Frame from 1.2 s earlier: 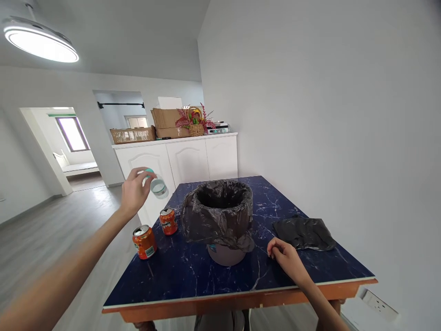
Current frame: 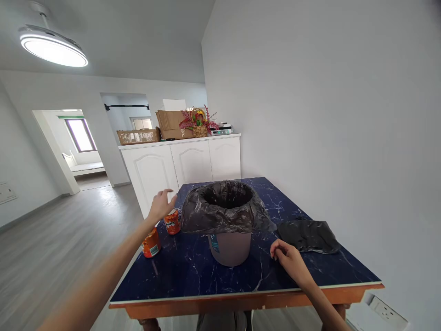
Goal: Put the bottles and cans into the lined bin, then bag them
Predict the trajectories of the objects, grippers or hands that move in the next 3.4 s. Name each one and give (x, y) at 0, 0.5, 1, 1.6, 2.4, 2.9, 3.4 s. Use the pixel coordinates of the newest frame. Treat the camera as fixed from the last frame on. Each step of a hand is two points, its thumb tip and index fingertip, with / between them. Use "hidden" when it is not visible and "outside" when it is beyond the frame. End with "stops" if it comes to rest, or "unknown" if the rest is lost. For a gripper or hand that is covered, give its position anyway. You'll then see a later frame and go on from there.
orange drink can: (172, 222) (173, 181) (222, 200) (219, 204) (219, 204) hidden hidden
orange drink can: (151, 244) (151, 244) (151, 244) (149, 242) (216, 181) (232, 203) (232, 203)
left hand: (176, 195)/(174, 191) (171, 179)/(165, 174) (220, 187)/(216, 177) (161, 230)/(156, 222) (214, 179)/(207, 171) (198, 181)/(194, 182) (197, 192)/(195, 196)
right hand: (275, 251)/(272, 255) (275, 252)/(272, 255) (276, 253)/(272, 255) (275, 253)/(272, 257) (275, 252)/(272, 257) (275, 252)/(272, 256) (261, 201)/(258, 212)

